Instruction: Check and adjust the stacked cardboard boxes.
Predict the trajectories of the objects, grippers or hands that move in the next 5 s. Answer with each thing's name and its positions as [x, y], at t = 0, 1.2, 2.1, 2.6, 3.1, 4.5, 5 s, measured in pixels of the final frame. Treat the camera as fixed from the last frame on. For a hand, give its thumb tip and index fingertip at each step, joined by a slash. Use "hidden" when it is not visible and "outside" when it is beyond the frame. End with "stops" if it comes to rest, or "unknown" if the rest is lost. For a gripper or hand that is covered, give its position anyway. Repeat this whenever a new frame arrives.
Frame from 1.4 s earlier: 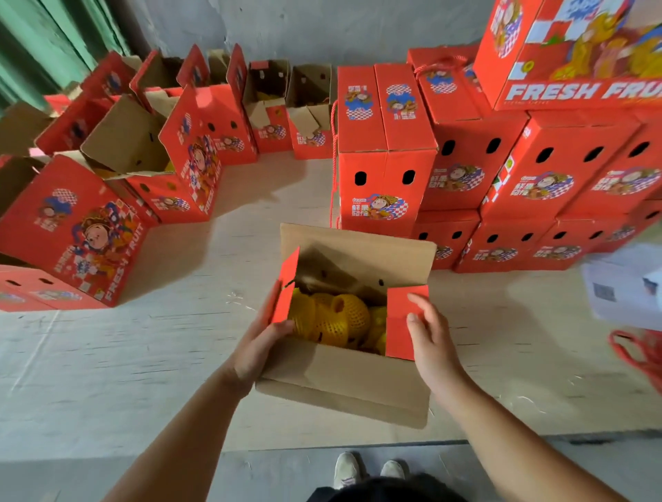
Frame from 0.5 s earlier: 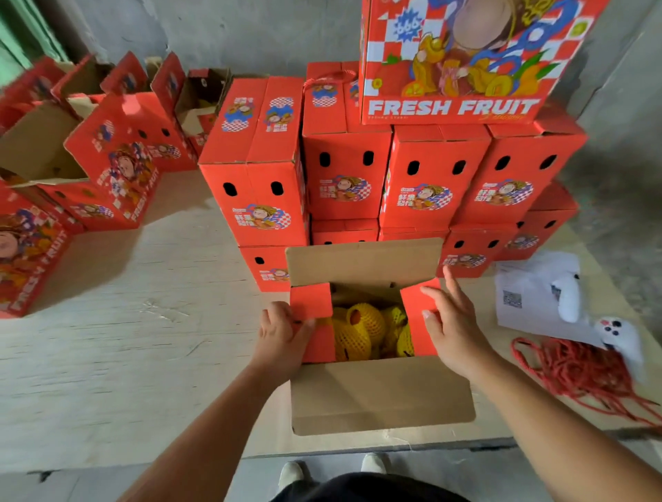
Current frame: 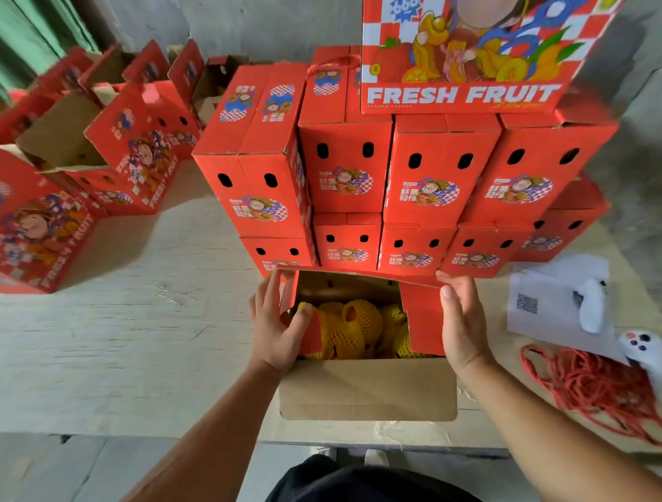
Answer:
red cardboard fruit box: [364, 340] [365, 344] [366, 341] [366, 339] [359, 330] [364, 333] [345, 313]
left hand: [303, 302]/[279, 268] [307, 302]/[300, 274] [334, 314]/[319, 272] [325, 297]/[287, 264] [278, 285]/[291, 282] [376, 376]/[342, 316] [340, 297]/[314, 288]
right hand: [445, 285]/[436, 280] [411, 295]/[454, 264] [409, 317]/[404, 275] [441, 356]/[437, 309] [414, 322]/[419, 297] [401, 315]/[411, 319] [361, 376]/[349, 366]

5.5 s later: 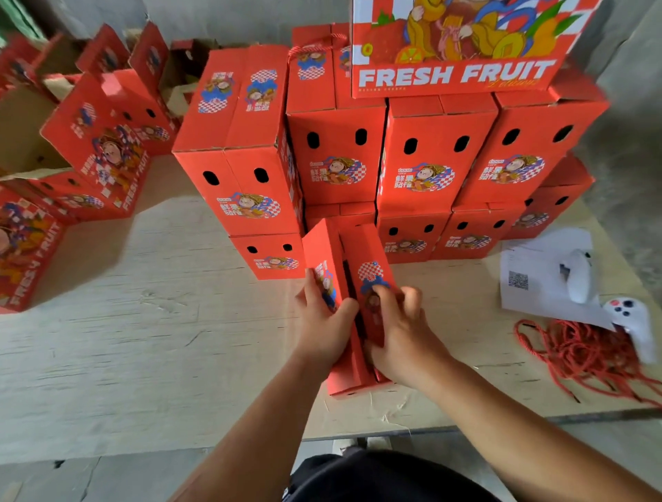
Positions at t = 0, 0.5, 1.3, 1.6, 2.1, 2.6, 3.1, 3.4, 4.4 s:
red cardboard fruit box: [352, 303] [357, 302] [344, 312] [356, 312] [370, 333] [372, 336] [373, 323] [374, 332] [373, 326]
left hand: [352, 301]/[311, 267] [353, 301]/[311, 265] [292, 311]/[280, 326] [315, 284]/[303, 262] [304, 287]/[293, 311] [319, 285]/[294, 251] [340, 289]/[332, 261] [339, 292]/[339, 257] [306, 337]/[312, 290]
right hand: [358, 344]/[373, 290] [387, 294]/[405, 266] [392, 309]/[393, 255] [393, 297]/[410, 255] [429, 296]/[468, 278] [429, 282]/[440, 286] [409, 296]/[421, 266] [403, 314]/[414, 268] [445, 365]/[441, 326]

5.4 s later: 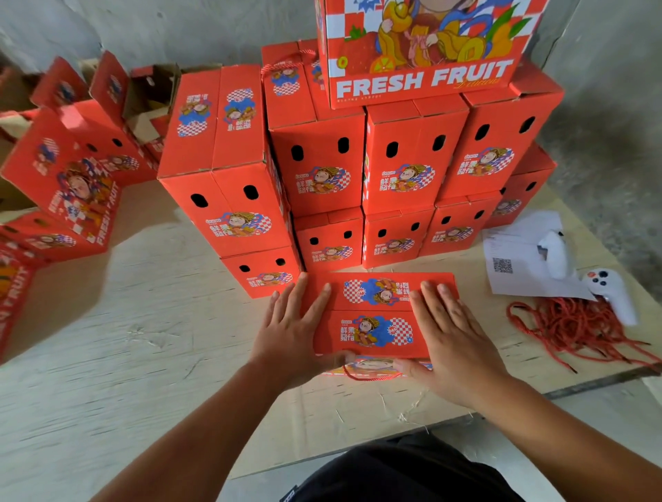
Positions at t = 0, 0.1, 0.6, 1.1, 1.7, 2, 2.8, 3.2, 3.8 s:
red cardboard fruit box: [379, 321] [378, 321] [379, 318] [380, 315] [379, 316] [380, 313] [374, 322] [427, 239] [408, 258]
left hand: [353, 356]/[325, 281] [354, 359]/[325, 279] [339, 335]/[342, 285] [379, 301]/[362, 275] [328, 323]/[337, 348] [343, 305]/[342, 315] [368, 253]/[379, 275] [294, 295]/[305, 294] [331, 294]/[354, 303]
right hand: [396, 359]/[419, 291] [396, 354]/[418, 287] [396, 290]/[424, 283] [388, 326]/[405, 299] [401, 285]/[399, 299] [406, 331]/[391, 354] [366, 237]/[369, 267] outside/[439, 30] outside/[445, 22]

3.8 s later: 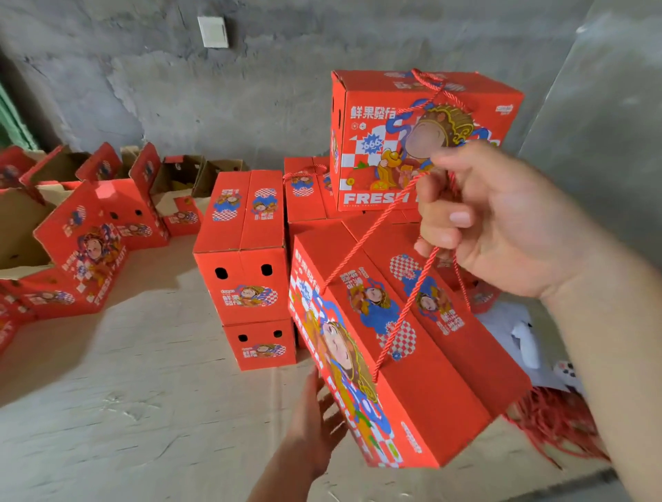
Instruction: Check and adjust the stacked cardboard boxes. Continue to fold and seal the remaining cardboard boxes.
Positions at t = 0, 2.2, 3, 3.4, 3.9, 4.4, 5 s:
red cardboard fruit box: [398, 336] [289, 150] [280, 160] [285, 163] stops
left hand: [326, 368]/[345, 379] [190, 130]/[239, 155] [242, 198]/[219, 157] [141, 213]/[178, 205] [98, 278]/[104, 257] [146, 329]/[147, 295] [138, 360]/[152, 309]
right hand: [422, 161]/[424, 196] [270, 66]/[301, 25] [257, 167]/[297, 87] [163, 250]/[170, 196] [104, 296]/[93, 259] [171, 255]/[183, 234] [220, 212]/[221, 200]

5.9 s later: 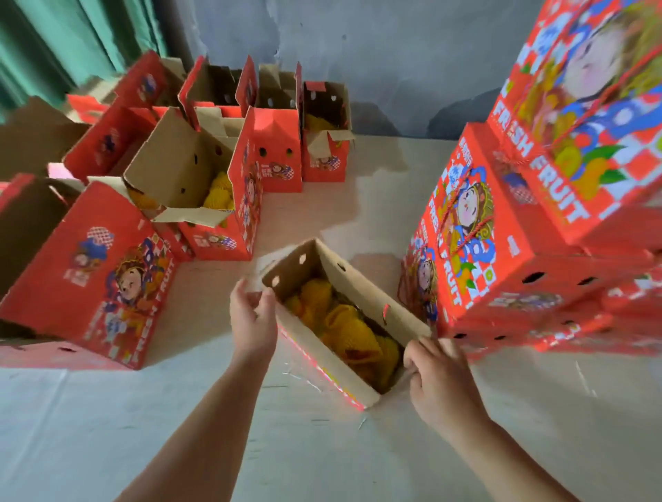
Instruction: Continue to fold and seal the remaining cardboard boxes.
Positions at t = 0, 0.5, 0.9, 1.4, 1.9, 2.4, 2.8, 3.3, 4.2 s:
red cardboard fruit box: [341, 324] [557, 461] [642, 460] [644, 427] [655, 437] outside [654, 443] [640, 432] outside
left hand: [266, 288]/[247, 278] [454, 433]/[416, 419] [547, 414]/[562, 417] [560, 401]/[559, 381] [565, 395]/[551, 369] [580, 413]/[562, 389] [563, 377]/[539, 377] [553, 366]/[505, 342] [575, 391]/[587, 401]
right hand: [427, 382]/[413, 374] outside/[639, 444] outside outside outside outside outside outside outside

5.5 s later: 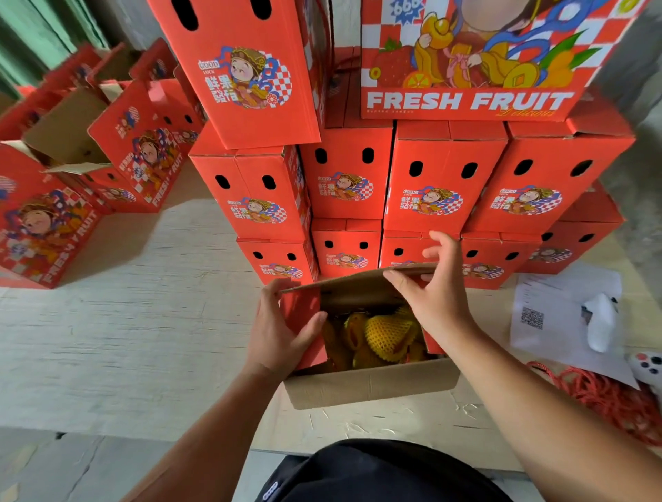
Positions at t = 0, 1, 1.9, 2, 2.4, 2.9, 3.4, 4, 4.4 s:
red cardboard fruit box: [367, 340] [371, 342] [370, 342] [370, 341] [369, 343] [364, 343] [353, 333] [354, 320] [351, 321]
left hand: [322, 312]/[293, 280] [359, 347]/[339, 282] [357, 324]/[337, 281] [355, 318]/[339, 279] [345, 317]/[332, 278] [323, 387]/[310, 346] [279, 342]/[282, 364] [330, 339]/[313, 274] [329, 351]/[312, 297]
right hand: [389, 273]/[428, 236] [385, 340]/[389, 275] [380, 319]/[386, 273] [380, 316]/[388, 272] [424, 299]/[437, 269] [422, 328]/[435, 304] [423, 347]/[446, 339] [382, 355]/[424, 296] [384, 359]/[421, 311]

